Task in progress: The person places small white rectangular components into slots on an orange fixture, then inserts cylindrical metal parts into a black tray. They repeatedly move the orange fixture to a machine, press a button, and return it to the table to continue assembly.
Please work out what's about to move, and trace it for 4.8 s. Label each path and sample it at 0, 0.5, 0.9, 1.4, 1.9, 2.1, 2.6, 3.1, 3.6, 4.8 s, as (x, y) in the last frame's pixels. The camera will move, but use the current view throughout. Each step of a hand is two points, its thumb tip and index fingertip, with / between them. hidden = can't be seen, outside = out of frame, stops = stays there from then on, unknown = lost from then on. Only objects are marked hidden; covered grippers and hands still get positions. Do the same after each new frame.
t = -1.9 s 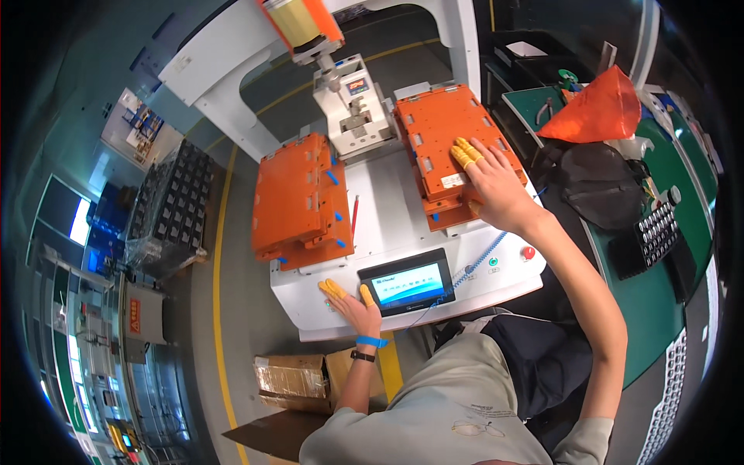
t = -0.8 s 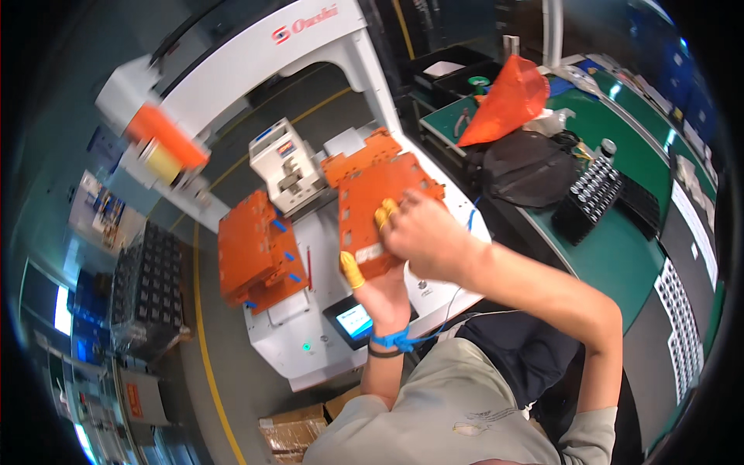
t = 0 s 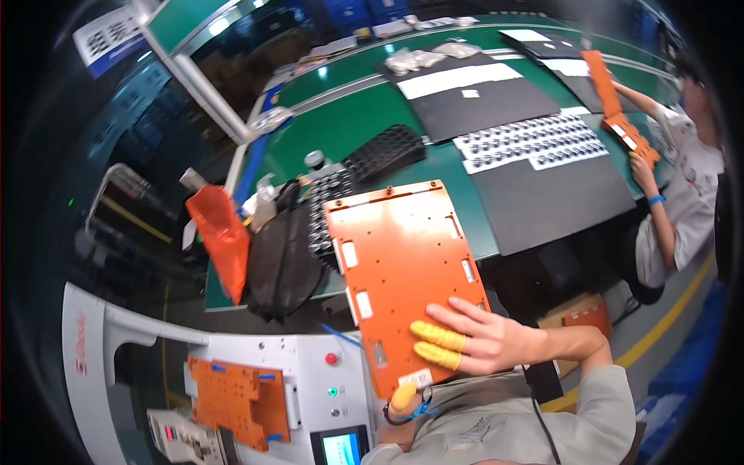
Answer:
orange hinged fixture: (407, 285) (432, 233) (438, 219) (436, 217) (431, 214) (431, 215) (428, 180) stops
white square board with lens: hidden hidden hidden hidden hidden hidden (455, 185) (455, 185) (453, 182) (534, 177)
left hand: (382, 373)/(370, 331) (413, 282)/(410, 259) (429, 280)/(399, 269) (432, 280)/(408, 267) (424, 272)/(402, 262) (425, 275)/(403, 265) (426, 282)/(406, 269) (425, 283)/(406, 268) (419, 286)/(400, 271) (421, 288)/(400, 271)
right hand: (450, 356)/(422, 344) (465, 284)/(433, 264) (471, 263)/(436, 246) (469, 258)/(435, 245) (462, 256)/(438, 227) (463, 235)/(444, 213) (426, 99)/(425, 105) (455, 146)/(466, 138) (465, 183)/(473, 185) (537, 182)/(538, 171)

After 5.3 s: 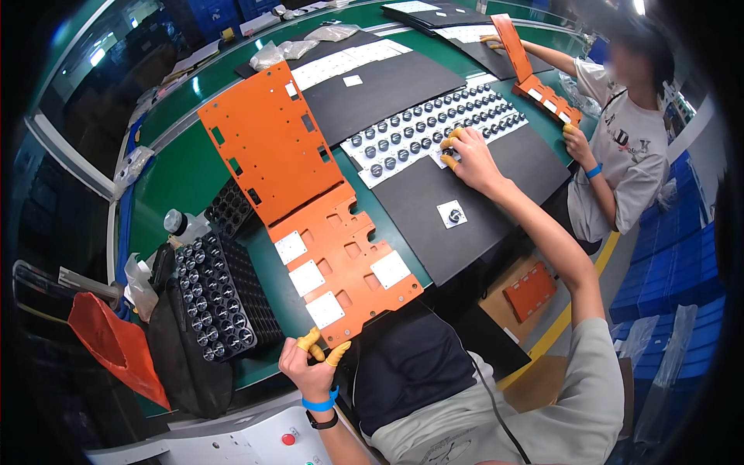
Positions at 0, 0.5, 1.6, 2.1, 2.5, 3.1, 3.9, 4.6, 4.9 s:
white square board with lens: (452, 214) (451, 214) (436, 160) (435, 162) (435, 162) (435, 162) hidden hidden hidden
white square board with lens: (389, 270) (389, 270) (389, 270) (391, 270) (419, 222) (436, 203) (424, 168) (418, 171) hidden
white square board with lens: (324, 309) (324, 309) (324, 309) (326, 307) (325, 307) (350, 295) (367, 290) (358, 284) (406, 182)
left hand: (350, 342)/(318, 331) (351, 344)/(319, 331) (353, 343)/(319, 329) (319, 315)/(310, 322) (312, 309)/(311, 314) (339, 307)/(336, 305) (354, 295)/(349, 301) (358, 288)/(377, 273) (334, 284)/(304, 275)
right hand: (446, 158)/(446, 147) (452, 212)/(468, 201) (440, 166)/(437, 152) (397, 261)/(406, 265) (434, 226)/(442, 222) (440, 203)/(442, 189) (424, 170)/(430, 160) (375, 293)/(374, 266) (413, 189)/(416, 174)

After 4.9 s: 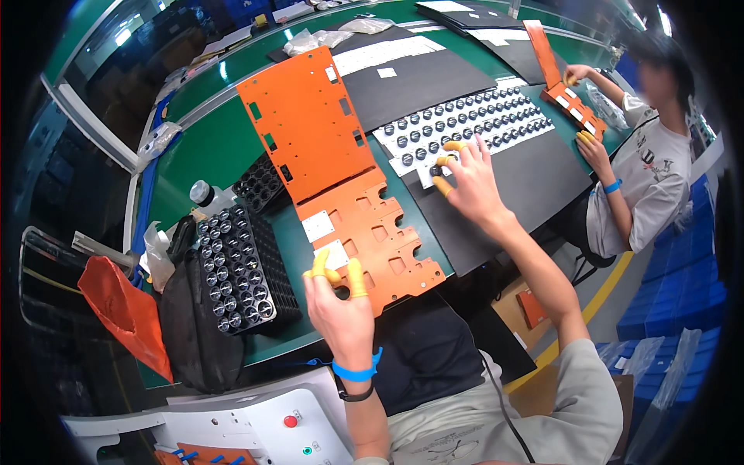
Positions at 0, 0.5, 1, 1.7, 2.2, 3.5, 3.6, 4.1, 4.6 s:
white square board with lens: (331, 255) (329, 255) (330, 257) (384, 290) (412, 281) (423, 268) (467, 217) (548, 150) (554, 138)
white square board with lens: (317, 226) (317, 226) (316, 226) (380, 235) (408, 217) (421, 175) stops
left hand: (357, 265)/(328, 254) (326, 249)/(298, 242) (306, 243)/(301, 244) (357, 247)/(369, 241) (384, 240)/(400, 231) (394, 231)/(420, 222) (408, 241)/(396, 224) (429, 248)/(366, 222) (423, 250)/(365, 227)
right hand: (440, 181)/(443, 167) (440, 172)/(440, 160) (437, 175)/(436, 161) (414, 236)/(411, 209) (424, 221)/(430, 202) (440, 269)/(443, 245) (475, 224)/(481, 203) (550, 152)/(553, 145) (554, 139)/(558, 133)

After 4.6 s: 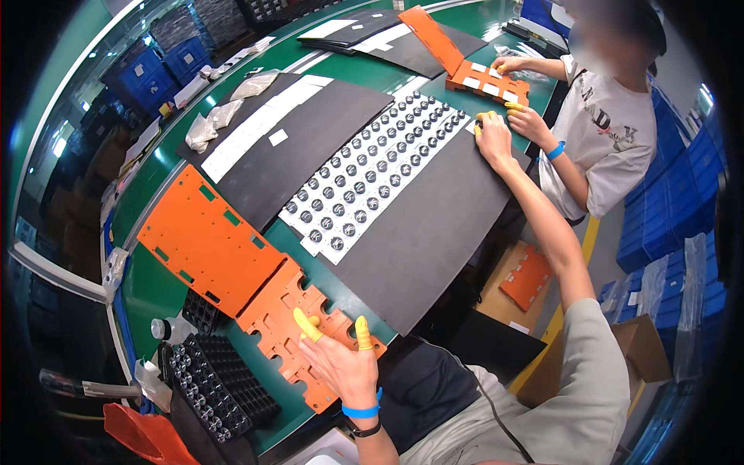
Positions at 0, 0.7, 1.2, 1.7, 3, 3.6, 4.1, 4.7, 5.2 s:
bunch of flat white boards: hidden hidden (213, 164) (220, 167) (227, 162) (230, 166) (226, 166) (227, 168) (234, 168)
left hand: (362, 319)/(300, 318) (350, 322)/(318, 318) (356, 326)/(322, 323) (367, 337)/(333, 328) (358, 332)/(330, 326) stops
right hand: (478, 127)/(480, 119) (373, 149)/(366, 130) (208, 187)/(217, 154) (208, 183)/(211, 172) (223, 184)/(227, 181) (220, 183)/(220, 176) (228, 163)/(227, 160) (232, 154)/(228, 150) (223, 189)/(228, 180)

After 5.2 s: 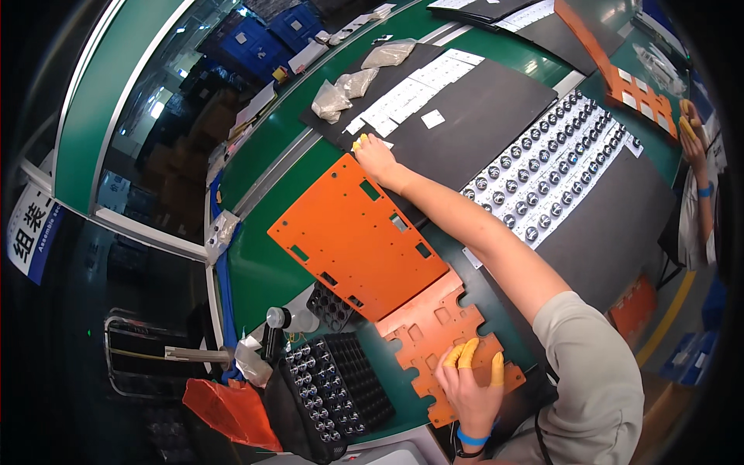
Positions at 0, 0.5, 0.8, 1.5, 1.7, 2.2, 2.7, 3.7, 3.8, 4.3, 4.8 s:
bunch of flat white boards: (370, 144) (380, 160) (359, 153) (459, 310) (443, 370) (438, 369) (437, 361) (443, 363) (439, 362) (439, 372) (439, 387)
flat white board: hidden hidden hidden (410, 262) (410, 262) (410, 262) (410, 262) (395, 183) (408, 202) hidden hidden
left hand: (497, 356)/(475, 343) (495, 351)/(473, 340) (493, 351)/(472, 340) (430, 367)/(442, 325) (417, 340)/(451, 308) (415, 341)/(428, 323) (408, 345)/(418, 336) (415, 346)/(426, 337) (410, 346)/(422, 336) (417, 348)/(435, 328) (418, 357)/(438, 340)
right hand: (357, 166)/(362, 156) (361, 171)/(360, 164) (358, 156)/(359, 155) (472, 307)/(444, 299) (474, 363)/(453, 356) (460, 370)/(430, 360) (397, 180)/(398, 168) (399, 152)/(400, 148) (414, 156)/(412, 148) (452, 373)/(440, 361) (431, 375)/(444, 368)

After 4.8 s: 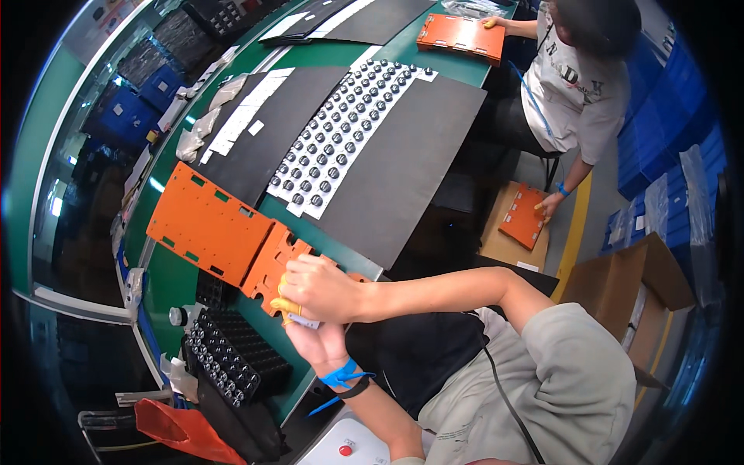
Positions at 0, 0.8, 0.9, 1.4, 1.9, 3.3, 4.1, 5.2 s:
orange hinged fixture: (462, 36) (446, 99) (442, 107) (454, 110) (445, 108) outside outside outside
bunch of flat white boards: (302, 319) (287, 293) (289, 294) (288, 291) hidden (287, 307) stops
left hand: (281, 303)/(289, 282) (300, 279)/(289, 282) (302, 280)/(290, 284) (308, 279)/(287, 277) (309, 276)/(265, 273) outside outside outside
right hand: (286, 306)/(295, 297) (486, 117)/(473, 116) (478, 112)/(470, 109) (480, 110)/(477, 105) (496, 131)/(480, 125) outside outside (405, 438)/(386, 454)

